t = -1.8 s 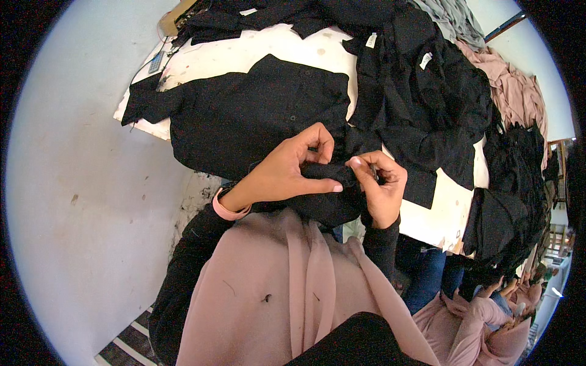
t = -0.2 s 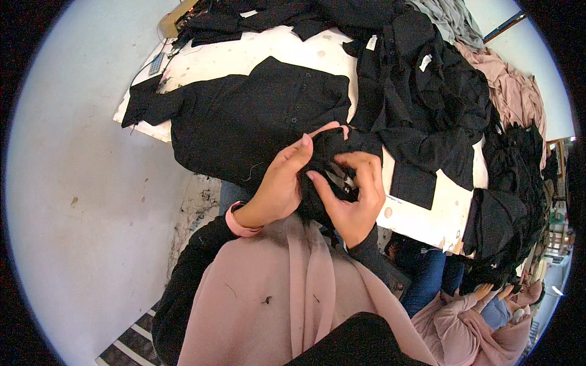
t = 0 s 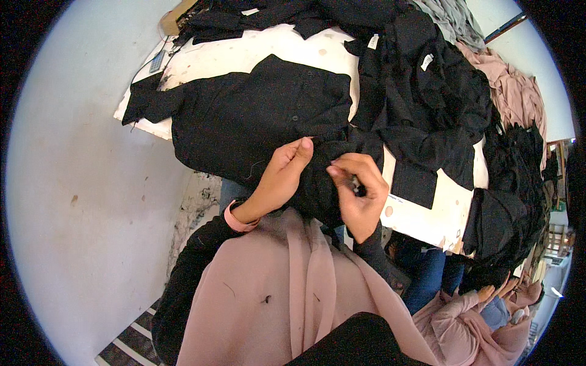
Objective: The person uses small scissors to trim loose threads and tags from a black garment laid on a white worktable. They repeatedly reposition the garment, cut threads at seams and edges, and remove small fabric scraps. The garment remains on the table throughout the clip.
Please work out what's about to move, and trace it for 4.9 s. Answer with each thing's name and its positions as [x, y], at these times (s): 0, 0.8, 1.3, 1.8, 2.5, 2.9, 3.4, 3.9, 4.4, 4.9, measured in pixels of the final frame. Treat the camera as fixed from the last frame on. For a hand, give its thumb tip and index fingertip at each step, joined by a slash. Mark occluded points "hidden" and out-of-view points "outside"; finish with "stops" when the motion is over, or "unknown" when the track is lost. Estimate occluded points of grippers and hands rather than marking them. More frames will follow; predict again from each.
black button-up shirt: [275, 126] [278, 125] [278, 124] [279, 125] [278, 123] [278, 124] [287, 139] [282, 147] stops
small thread scissors: [355, 184] [402, 175] [363, 202] [362, 160] [381, 161] [375, 159] [498, 215] [374, 158] [354, 163] [334, 165]
left hand: [312, 139]/[327, 147] [329, 165]/[335, 131] [332, 172]/[347, 135] [322, 176]/[342, 130] [311, 176]/[321, 112] [316, 178]/[328, 117] [226, 121]/[232, 109] [229, 147]/[228, 139] [294, 168]/[305, 155] [283, 175]/[278, 170]
right hand: [332, 172]/[337, 164] [382, 157]/[392, 145] [343, 194]/[344, 180] [352, 158]/[364, 158] [366, 159]/[384, 152] [359, 157]/[376, 149] [497, 192]/[498, 191] [364, 153]/[365, 148] [346, 161]/[355, 154] [329, 167]/[334, 158]

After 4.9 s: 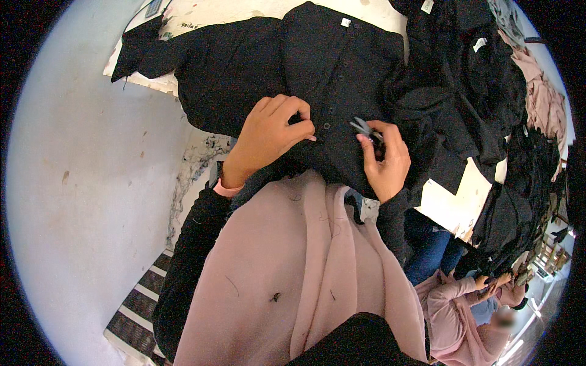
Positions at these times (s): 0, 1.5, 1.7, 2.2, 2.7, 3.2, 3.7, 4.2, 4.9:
black button-up shirt: [316, 102] [322, 95] [322, 95] [321, 94] [316, 126] [320, 131] [320, 131] [322, 123] [324, 121]
small thread scissors: [369, 133] [361, 93] [355, 90] [358, 78] [350, 130] [358, 101] [357, 93] [372, 75] [361, 76]
left hand: [311, 138]/[305, 132] [313, 140]/[312, 126] [313, 140]/[315, 118] [319, 139]/[322, 75] [310, 101]/[317, 85] [317, 115]/[333, 101] [319, 115]/[333, 101] [345, 72]/[336, 40] [343, 74]/[333, 36]
right hand: [363, 135]/[370, 125] [359, 96]/[364, 87] [355, 94]/[358, 86] [356, 80]/[361, 76] [346, 130]/[352, 125] [351, 97]/[360, 96] [351, 90]/[359, 87] [361, 74]/[368, 68] [356, 75]/[363, 71]

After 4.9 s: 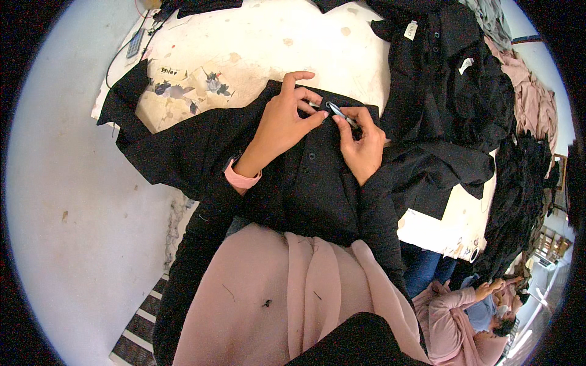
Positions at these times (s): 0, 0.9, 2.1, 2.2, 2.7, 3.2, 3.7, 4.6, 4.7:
black button-up shirt: [307, 167] [296, 163] [310, 206] [311, 206] [308, 206] [307, 205] [308, 204] [307, 197] [307, 191]
small thread scissors: [342, 115] [357, 105] [398, 183] [396, 178] [385, 188] [363, 184] [351, 210] [357, 198] [382, 191]
left hand: [324, 116]/[312, 76] [299, 94]/[298, 77] [304, 155]/[295, 169] [306, 161]/[294, 174] [306, 176]/[291, 187] [306, 177]/[292, 185] [313, 179]/[296, 186] [327, 168]/[309, 161] [333, 174]/[313, 157]
right hand: [337, 116]/[344, 110] [341, 102]/[349, 96] [366, 179]/[369, 172] [369, 175]/[368, 162] [364, 178]/[373, 169] [352, 184]/[370, 172] [345, 197]/[343, 187] [345, 175]/[347, 165] [363, 164]/[364, 159]

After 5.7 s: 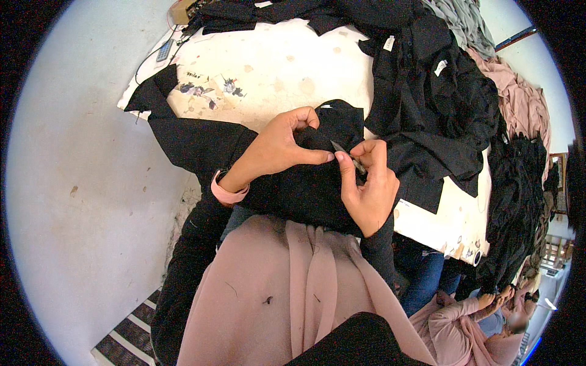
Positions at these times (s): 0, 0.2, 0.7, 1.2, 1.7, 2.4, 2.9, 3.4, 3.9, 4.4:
black button-up shirt: [302, 178] [298, 165] [292, 164] [293, 164] [291, 160] [289, 163] [290, 160] stops
small thread scissors: [349, 157] [363, 151] [361, 126] [326, 139] [312, 109] [308, 128] [321, 124] [326, 106] [320, 114] [316, 131]
left hand: [329, 159]/[310, 139] [299, 125]/[288, 113] [271, 96]/[259, 83] [297, 106]/[296, 100] [292, 91]/[290, 90] [297, 92]/[293, 82] [302, 85]/[300, 87] [304, 85]/[302, 86] [300, 96]/[296, 92] [261, 53]/[261, 47]
right hand: [340, 153]/[358, 151] [355, 142]/[371, 141] [346, 119]/[364, 107] [336, 142]/[324, 130] [312, 117]/[325, 113] [297, 130]/[312, 125] [302, 122]/[314, 125] [313, 101]/[325, 106] [308, 114]/[320, 115] [307, 136]/[318, 131]

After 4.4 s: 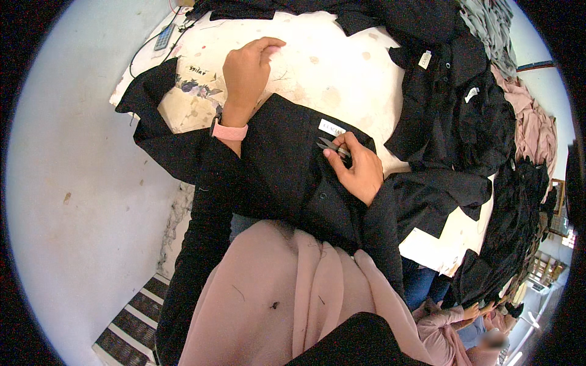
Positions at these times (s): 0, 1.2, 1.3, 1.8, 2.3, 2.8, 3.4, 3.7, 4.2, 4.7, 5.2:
black button-up shirt: [307, 174] [335, 219] [335, 219] [344, 223] [350, 234] [348, 233] [341, 225] [339, 225] [339, 224] stops
small thread scissors: [335, 148] [406, 206] [397, 207] [411, 219] [400, 215] [397, 221] [393, 231] [380, 219] [401, 222] [398, 219] [387, 213]
left hand: [280, 50]/[280, 42] [352, 158]/[367, 166] [352, 159]/[365, 167] [347, 169]/[363, 168] [368, 220]/[350, 220] [370, 224]/[357, 217] [340, 220]/[358, 178] [340, 220]/[357, 178] [330, 208]/[355, 163] [336, 216]/[358, 165] [338, 211]/[357, 155]
right hand: [325, 153]/[337, 147] [382, 192]/[397, 177] [377, 195]/[392, 181] [402, 212]/[414, 205] [395, 212]/[403, 210] [390, 219]/[400, 218] [383, 226]/[397, 216] [372, 222]/[388, 217] [381, 208]/[411, 196] [386, 219]/[405, 213] [379, 215]/[392, 210]

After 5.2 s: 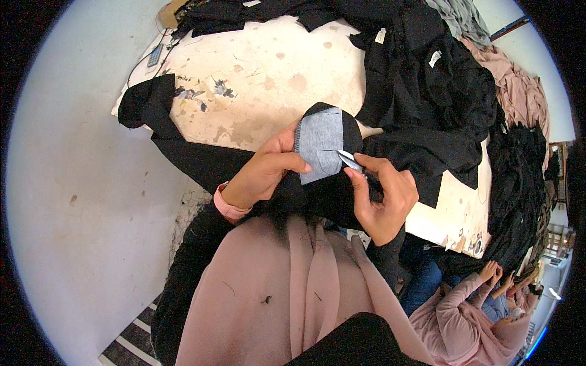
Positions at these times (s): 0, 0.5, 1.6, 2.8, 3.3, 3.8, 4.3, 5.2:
black button-up shirt: [316, 185] [315, 185] [308, 181] [323, 193] [317, 191] [300, 180] [302, 176] [310, 185]
small thread scissors: [356, 166] [375, 164] [352, 169] [378, 145] [361, 155] [311, 185] [299, 225] [378, 160]
small black fabric scrap: hidden hidden [328, 142] [360, 145] [338, 120] [227, 61] [198, 62] [198, 62]
left hand: [307, 170]/[322, 122] [318, 171]/[314, 138] [291, 141]/[309, 130] [342, 171]/[353, 156] [324, 157]/[347, 128] [248, 99]/[245, 75] [287, 145]/[293, 135] [326, 160]/[325, 136]
right hand: [350, 171]/[360, 161] [345, 153]/[356, 148] [330, 161]/[341, 161] [360, 138]/[373, 138] [341, 148]/[360, 157] [317, 185]/[310, 168] [294, 212]/[299, 198] [346, 153]/[355, 141]

